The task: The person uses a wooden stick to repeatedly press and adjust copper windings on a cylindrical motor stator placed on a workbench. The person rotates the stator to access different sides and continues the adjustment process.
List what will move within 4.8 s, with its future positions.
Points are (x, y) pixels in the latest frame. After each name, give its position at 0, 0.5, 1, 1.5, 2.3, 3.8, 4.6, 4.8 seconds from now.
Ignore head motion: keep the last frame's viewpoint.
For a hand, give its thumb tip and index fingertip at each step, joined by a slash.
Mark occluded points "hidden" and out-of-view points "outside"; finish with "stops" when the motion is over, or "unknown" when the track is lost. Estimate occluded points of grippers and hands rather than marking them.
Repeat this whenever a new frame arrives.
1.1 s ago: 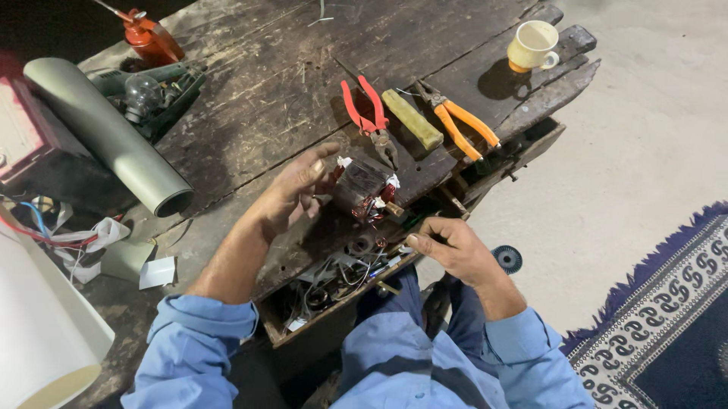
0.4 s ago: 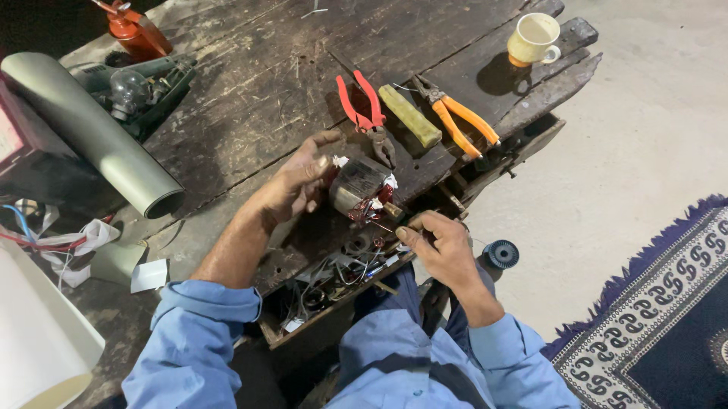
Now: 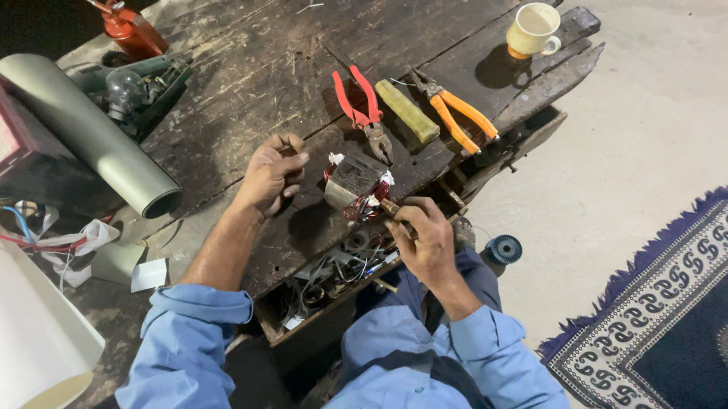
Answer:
motor stator with copper windings: (357, 186) (359, 186) (356, 182) (352, 173) (356, 175) (353, 183) (354, 181) (357, 176)
thin copper wire strand: (309, 189) (305, 182) (308, 184) hidden hidden (437, 214) (532, 296) (516, 291)
left hand: (306, 158)/(299, 144) (296, 157)/(294, 150) (299, 167)/(280, 146) (316, 180)/(311, 149) (323, 172)/(330, 154) (326, 183)/(333, 167) (325, 178)/(331, 166) (329, 173)/(338, 159)
right hand: (388, 222)/(399, 215) (392, 219)/(385, 208) (386, 218)/(383, 208) (412, 200)/(421, 184) (428, 252)/(435, 224) (426, 221)/(440, 240) (530, 301)/(542, 323) (490, 303)/(497, 298)

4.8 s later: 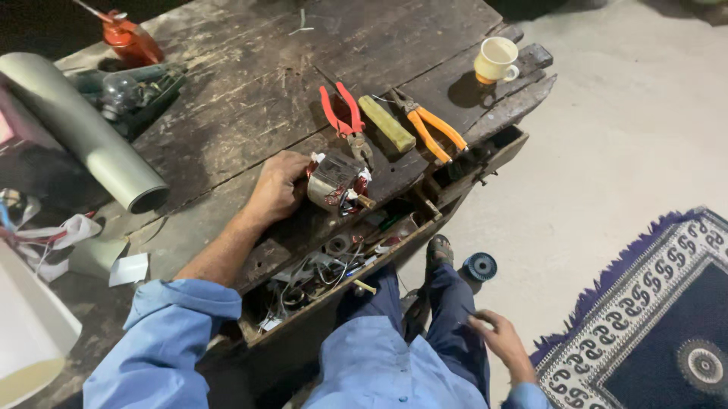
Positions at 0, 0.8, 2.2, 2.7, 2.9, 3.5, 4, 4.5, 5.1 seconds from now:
thin copper wire strand: (484, 296) (416, 269) (355, 235) (361, 217) (359, 212) (355, 215) (306, 184) (301, 186) (300, 182)
left hand: (311, 179)/(319, 166) (384, 272)/(413, 245) (317, 223)/(317, 215) (316, 169)/(324, 147) (326, 172)/(341, 147) (299, 154)/(306, 145) (303, 165)/(307, 151) (295, 171)/(289, 162) (306, 188)/(312, 159)
right hand: (460, 308)/(468, 305) (423, 285)/(423, 273) (388, 232)/(390, 225) (374, 210)/(382, 211) (369, 208)/(381, 212) (365, 218)/(373, 211) (365, 215)/(360, 200) (373, 216)/(359, 203) (377, 203)/(374, 186)

